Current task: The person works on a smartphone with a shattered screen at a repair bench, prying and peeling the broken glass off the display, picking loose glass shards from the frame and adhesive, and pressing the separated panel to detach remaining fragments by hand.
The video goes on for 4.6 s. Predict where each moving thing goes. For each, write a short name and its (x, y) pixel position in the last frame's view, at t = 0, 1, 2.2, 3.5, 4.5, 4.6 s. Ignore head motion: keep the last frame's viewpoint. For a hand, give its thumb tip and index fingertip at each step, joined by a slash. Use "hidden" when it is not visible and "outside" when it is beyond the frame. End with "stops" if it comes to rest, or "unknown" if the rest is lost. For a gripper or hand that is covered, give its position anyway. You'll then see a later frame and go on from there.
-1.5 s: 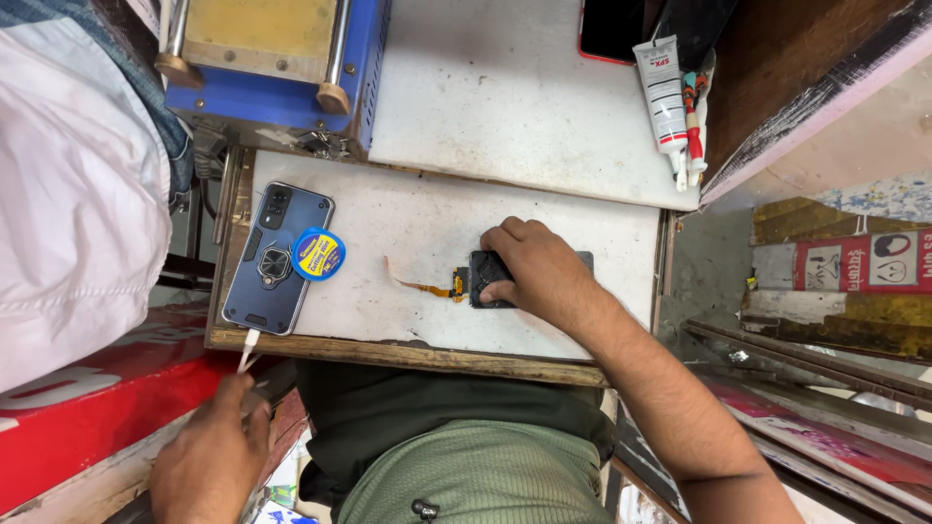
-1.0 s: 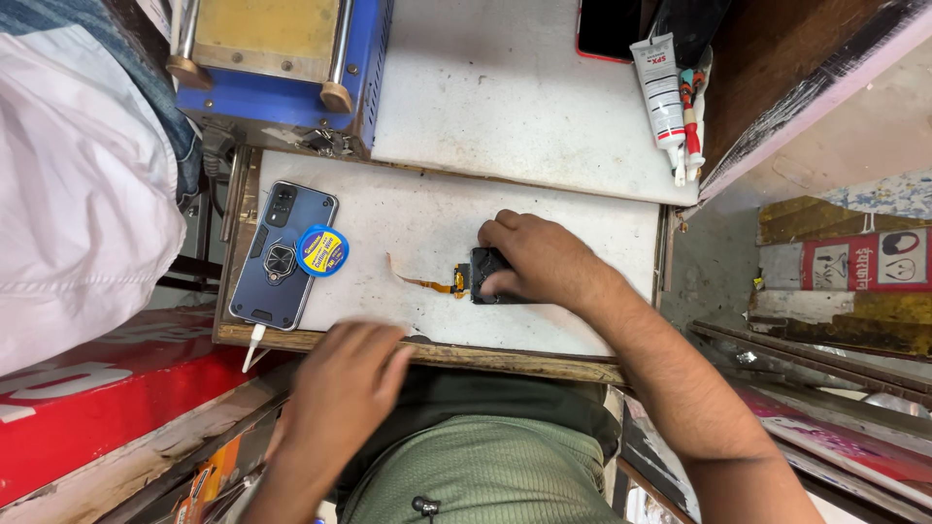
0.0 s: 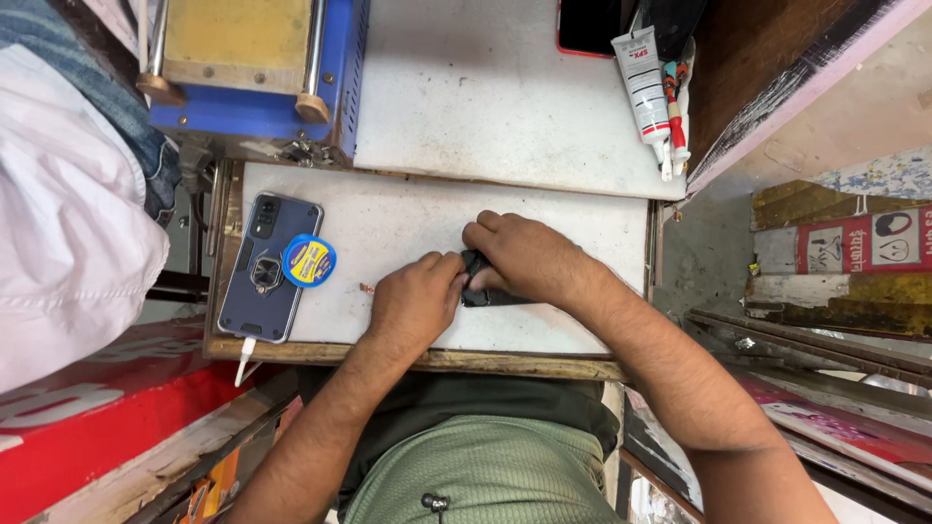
left hand: (464, 279)/(455, 272) (456, 273)/(436, 268) (452, 276)/(434, 270) (453, 283)/(435, 278) (460, 294)/(453, 284) (466, 292)/(461, 281)
right hand: (474, 305)/(477, 249) (477, 297)/(478, 244) (469, 292)/(475, 245) (482, 315)/(514, 289) stops

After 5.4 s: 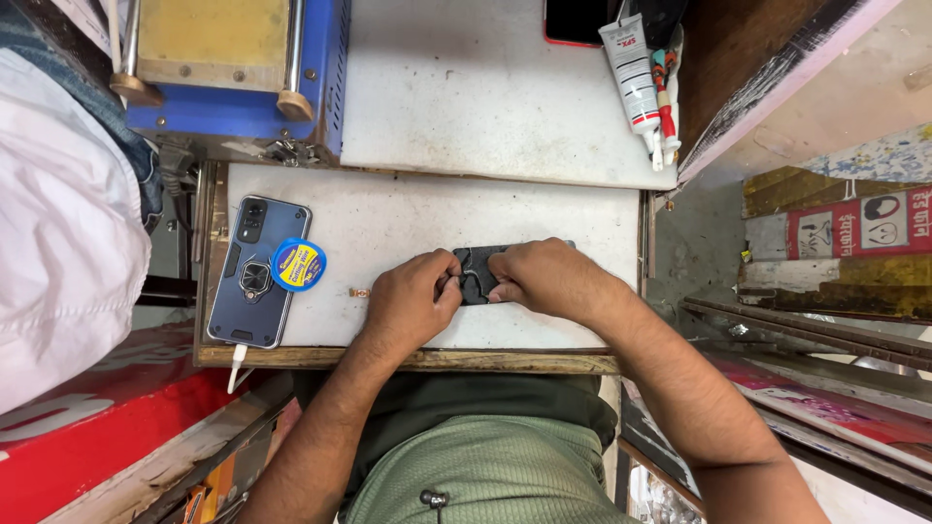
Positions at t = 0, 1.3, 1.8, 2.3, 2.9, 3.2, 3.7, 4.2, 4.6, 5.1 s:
right hand: (482, 301)/(505, 284) (485, 289)/(513, 276) (478, 293)/(517, 272) (478, 284)/(512, 269) (476, 288)/(519, 267) (476, 284)/(513, 266) (476, 280)/(510, 267) (477, 274)/(503, 254) (472, 277)/(503, 255) (469, 279)/(500, 256)

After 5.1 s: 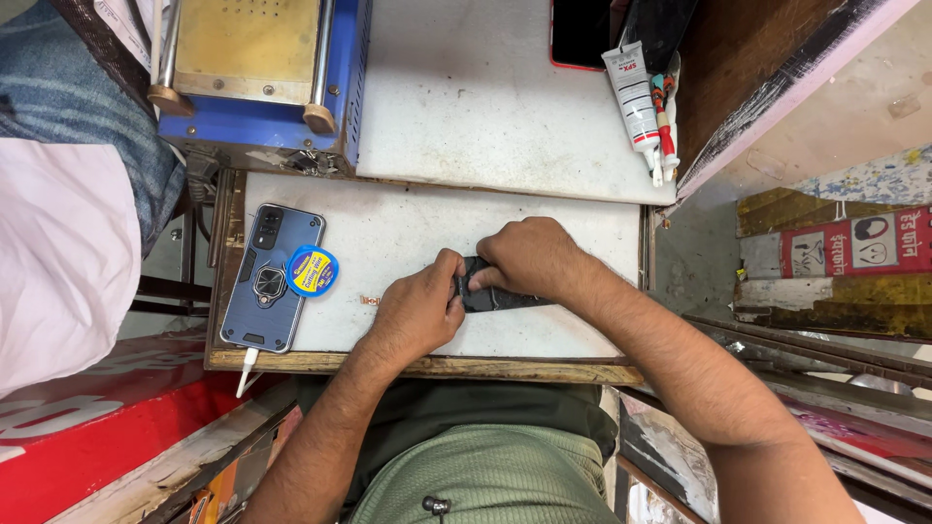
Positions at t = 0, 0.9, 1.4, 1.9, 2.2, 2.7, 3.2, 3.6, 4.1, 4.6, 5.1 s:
left hand: (457, 303)/(456, 272) (455, 298)/(454, 266) (465, 295)/(461, 257) (467, 296)/(463, 259) (466, 286)/(465, 260) (460, 282)/(461, 271) (469, 282)/(471, 277) (458, 260)/(459, 257) (421, 303)/(400, 313) (333, 420)/(331, 393) (468, 291)/(479, 283)
right hand: (472, 290)/(503, 269) (476, 263)/(500, 262) (478, 280)/(479, 268) (489, 268)/(489, 266) (482, 284)/(483, 262) (470, 303)/(473, 249) (474, 302)/(474, 247) (468, 306)/(476, 247) (497, 272)/(486, 244) (515, 261)/(501, 248) (509, 265)/(491, 246)

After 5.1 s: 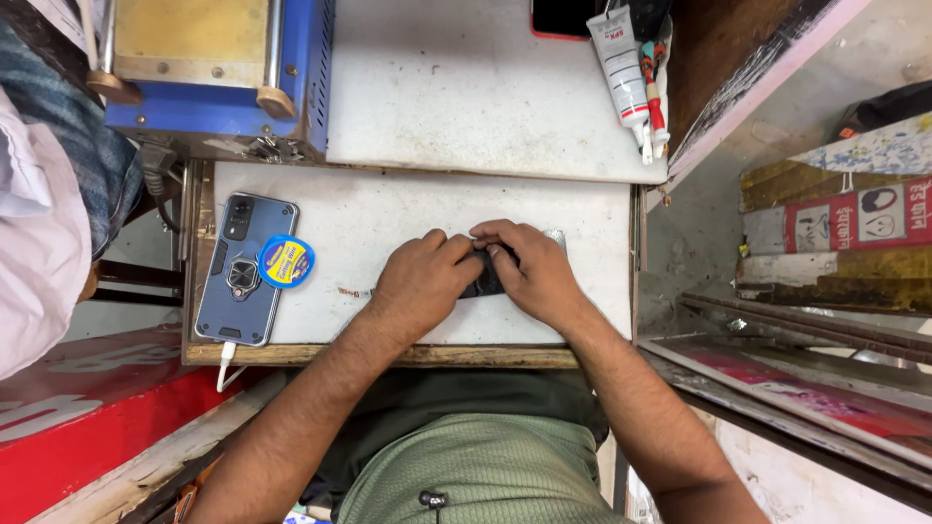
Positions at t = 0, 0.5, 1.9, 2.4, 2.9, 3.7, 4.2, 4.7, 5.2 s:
left hand: (458, 278)/(469, 269) (459, 285)/(468, 289) (273, 448)/(266, 422) (467, 308)/(455, 245) (472, 302)/(457, 235) (473, 304)/(454, 239) stops
right hand: (499, 250)/(479, 231) (493, 270)/(472, 236) (512, 250)/(495, 231) (535, 225)/(525, 220) (495, 258)/(502, 232) (468, 261)/(489, 228) (465, 260)/(488, 229) stops

